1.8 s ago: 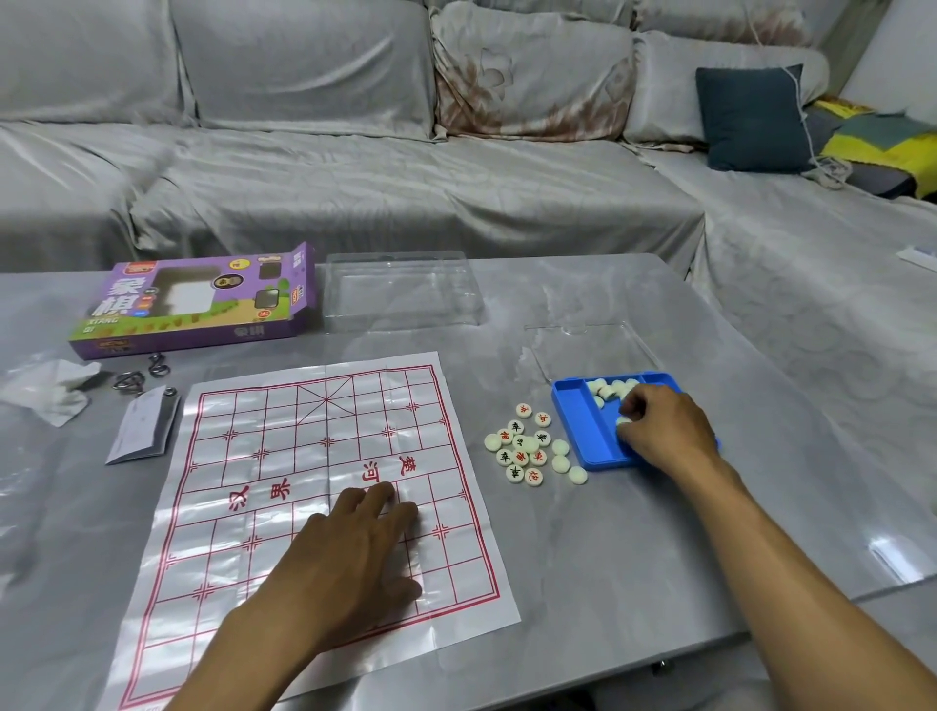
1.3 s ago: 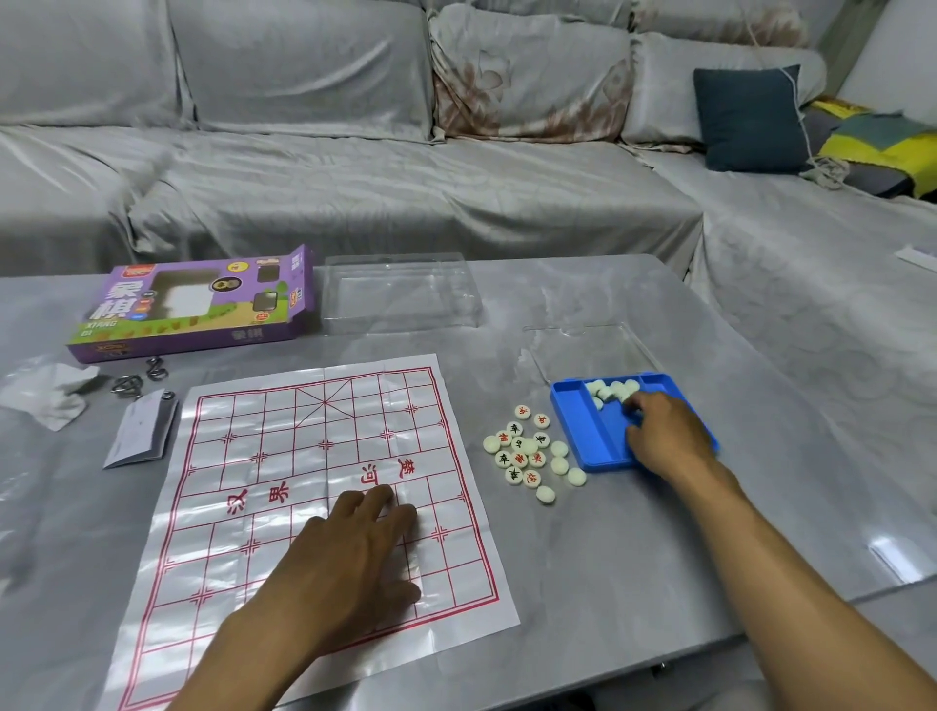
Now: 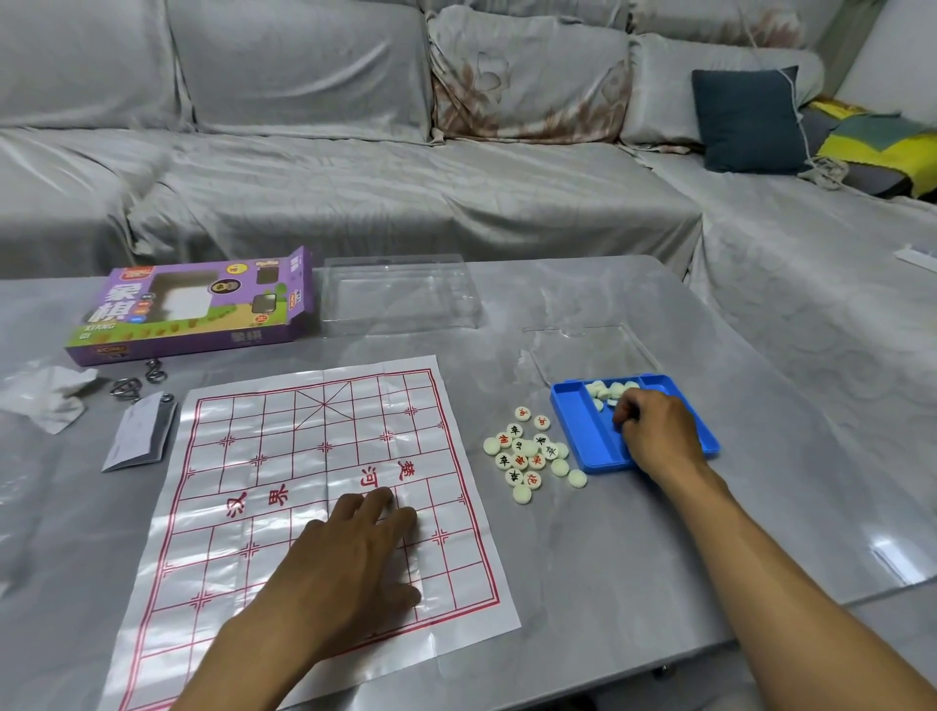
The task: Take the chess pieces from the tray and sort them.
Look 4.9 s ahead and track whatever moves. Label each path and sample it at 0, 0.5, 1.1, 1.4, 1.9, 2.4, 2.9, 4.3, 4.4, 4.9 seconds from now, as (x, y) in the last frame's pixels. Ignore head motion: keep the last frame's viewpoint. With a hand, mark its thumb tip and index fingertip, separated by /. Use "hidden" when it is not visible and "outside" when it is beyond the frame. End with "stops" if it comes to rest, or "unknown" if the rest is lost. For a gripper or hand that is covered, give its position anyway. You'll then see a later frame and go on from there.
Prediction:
round chess piece with black character: hidden (556, 427) (540, 389) stops
right hand: (644, 424)/(618, 425) (565, 428)/(553, 429) (622, 420)/(608, 393) (611, 418)/(600, 407) (622, 403)/(613, 381) (617, 405)/(605, 390) (617, 398)/(614, 401) (606, 405)/(588, 387) (615, 425)/(594, 402) (578, 403)/(579, 399)

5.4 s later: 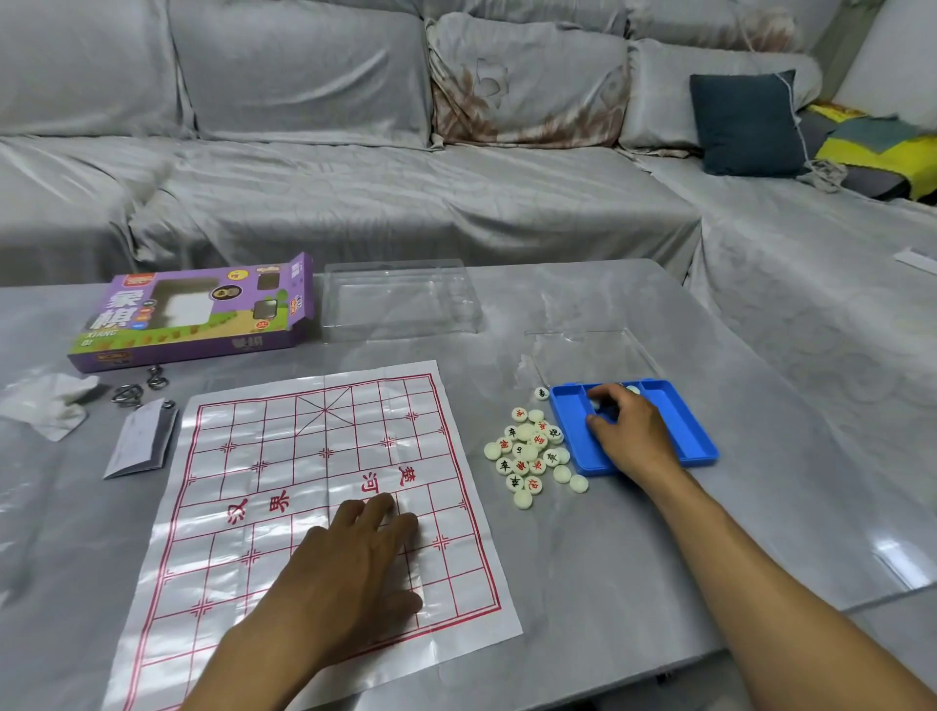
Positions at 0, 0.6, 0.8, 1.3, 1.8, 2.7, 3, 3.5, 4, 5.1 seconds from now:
round chess piece with red character: hidden hidden hidden hidden (564, 401) (425, 470) (462, 450) (475, 446) stops
right hand: (590, 417)/(589, 395) (571, 402)/(579, 408) (550, 404)/(556, 412) (629, 423)/(613, 410) (565, 396)/(569, 407) (473, 428)/(454, 403) (475, 460)/(457, 464) (636, 422)/(620, 403) (604, 410)/(590, 400) (644, 419)/(632, 416)

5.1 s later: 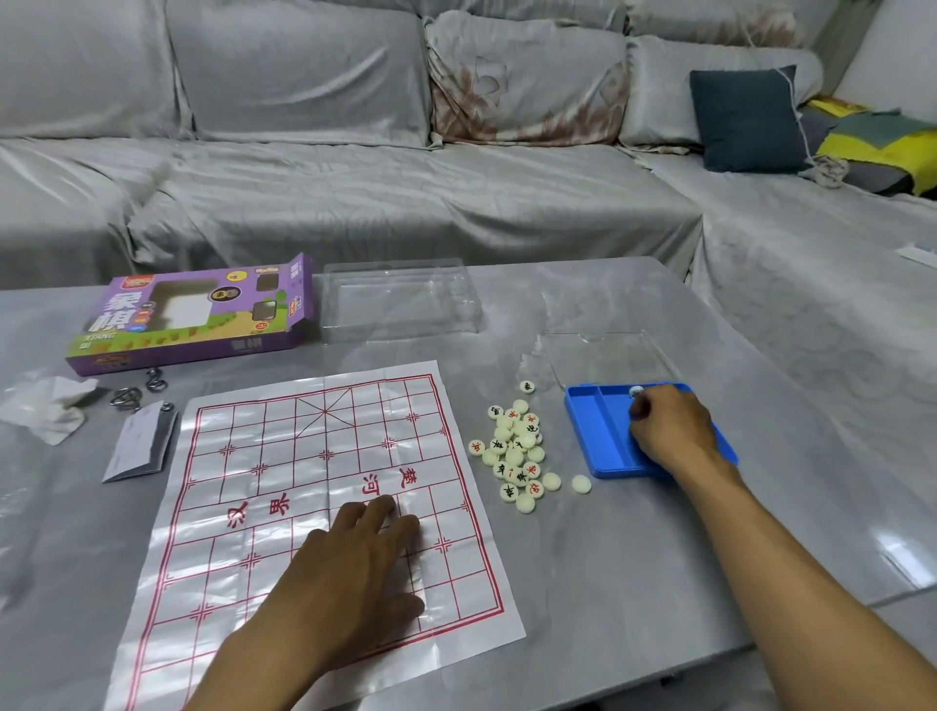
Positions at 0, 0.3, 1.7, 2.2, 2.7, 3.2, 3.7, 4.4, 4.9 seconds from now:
blue plastic tray: (649, 430) (649, 430) (649, 430) (649, 430) (649, 430) (649, 430) (629, 399) (558, 320) (558, 321)
left hand: (430, 588)/(433, 518) (433, 586)/(435, 514) (434, 586)/(436, 515) (435, 585)/(437, 512) (435, 585)/(437, 513) (434, 586)/(436, 513) (433, 586)/(435, 513) (435, 603)/(407, 547) (431, 584)/(431, 508)
right hand: (647, 418)/(635, 416) (543, 422)/(549, 416) (551, 414)/(558, 417) (639, 409)/(633, 398) (625, 405)/(624, 409) (600, 423)/(598, 418) (627, 444)/(625, 435) (553, 341)/(553, 345) (539, 365)/(546, 353)

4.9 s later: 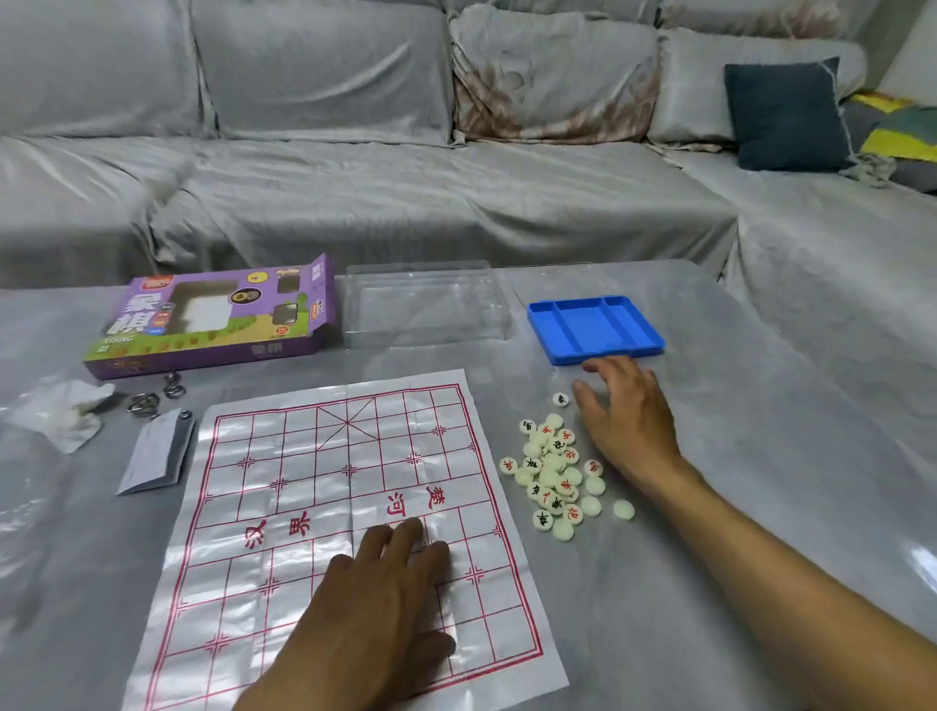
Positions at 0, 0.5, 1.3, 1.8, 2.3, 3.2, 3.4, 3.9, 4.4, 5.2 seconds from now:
round chess piece with black character: (624, 510) (624, 510) (624, 510) hidden hidden (580, 533) (566, 530) stops
round chess piece with red character: hidden hidden hidden hidden hidden hidden hidden (631, 476) (632, 489) (599, 483)
left hand: (464, 624)/(462, 536) (459, 627)/(456, 545) (463, 627)/(462, 541) (467, 648)/(462, 552) (460, 644)/(459, 545) (463, 630)/(461, 537) stops
right hand: (578, 378)/(584, 365) (498, 460)/(524, 400) (499, 433)/(489, 394) (574, 466)/(581, 417) (676, 413)/(677, 393) (581, 516)/(576, 535) (563, 516)/(556, 524) (627, 483)/(614, 470) (633, 494)/(625, 490) (606, 471)/(610, 491)

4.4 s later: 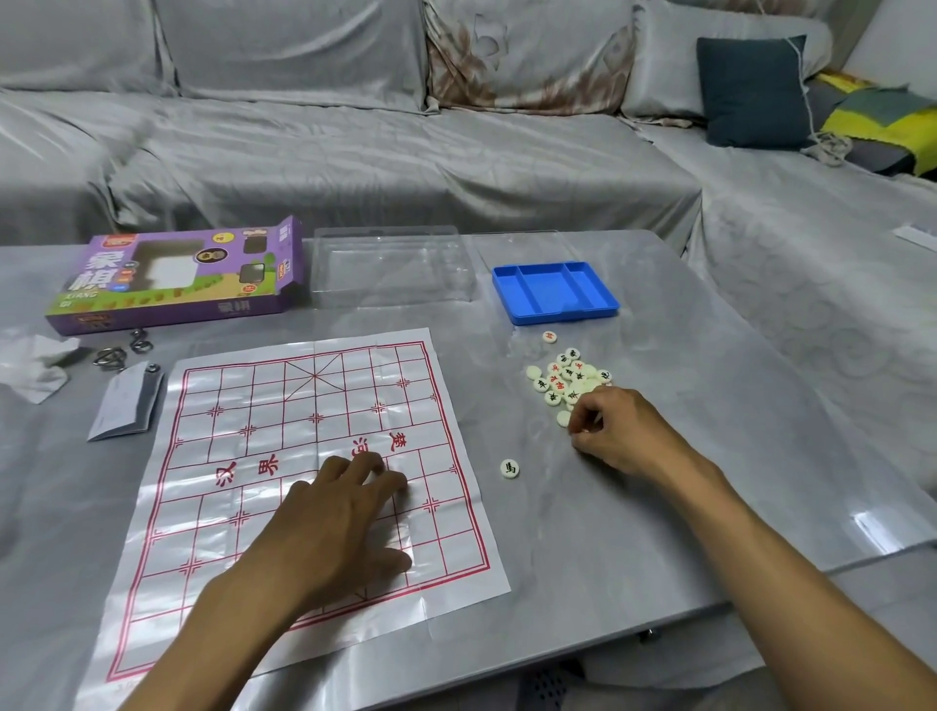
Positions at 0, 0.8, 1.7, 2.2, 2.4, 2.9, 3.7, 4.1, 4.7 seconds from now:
round chess piece with red character: (577, 431) (548, 426) (614, 446) stops
round chess piece with red character: hidden hidden (593, 416) (567, 423) (561, 427) (573, 433) (593, 442) stops
right hand: (578, 436)/(571, 432) (555, 416)/(558, 434) (582, 421)/(599, 412) (569, 414)/(578, 431) (559, 422)/(566, 426) (556, 449)/(549, 450) (598, 408)/(604, 428) (593, 414)/(601, 428) (619, 426)/(624, 424)

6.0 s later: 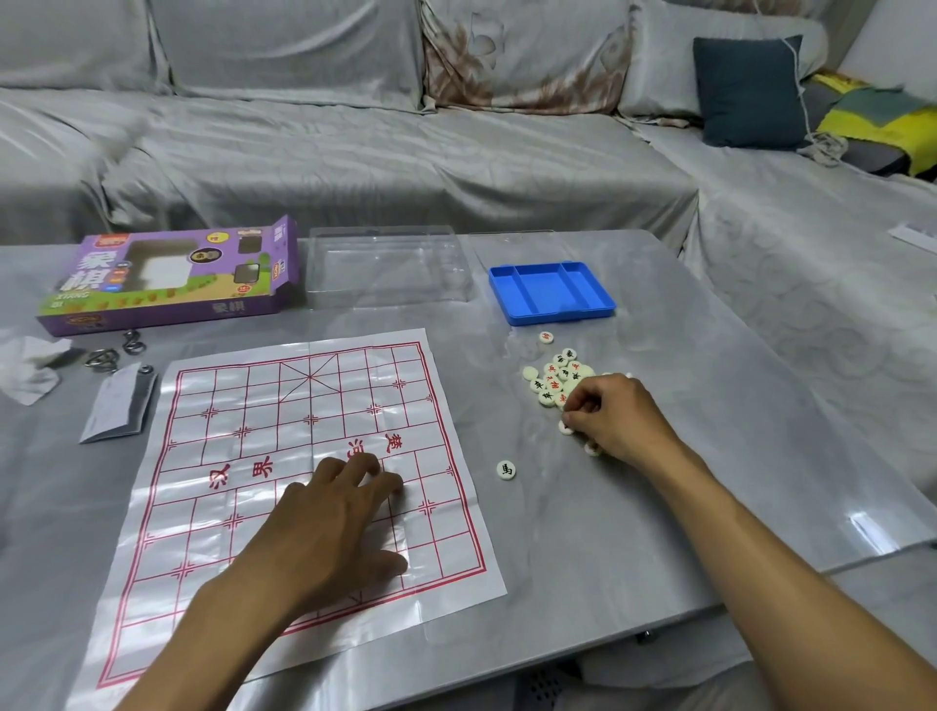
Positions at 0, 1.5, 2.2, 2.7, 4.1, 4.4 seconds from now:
round chess piece with black character: (567, 427) (520, 467) stops
round chess piece with black character: hidden hidden (573, 405) (529, 444) (524, 455) (524, 455)
round chess piece with black character: hidden (548, 398) (548, 398) (548, 398) (519, 427) (502, 453)
right hand: (566, 418)/(566, 419) (585, 446)/(588, 438) (579, 392)/(572, 402) (531, 433)/(526, 440) (545, 421)/(520, 422) (539, 413)/(506, 398)

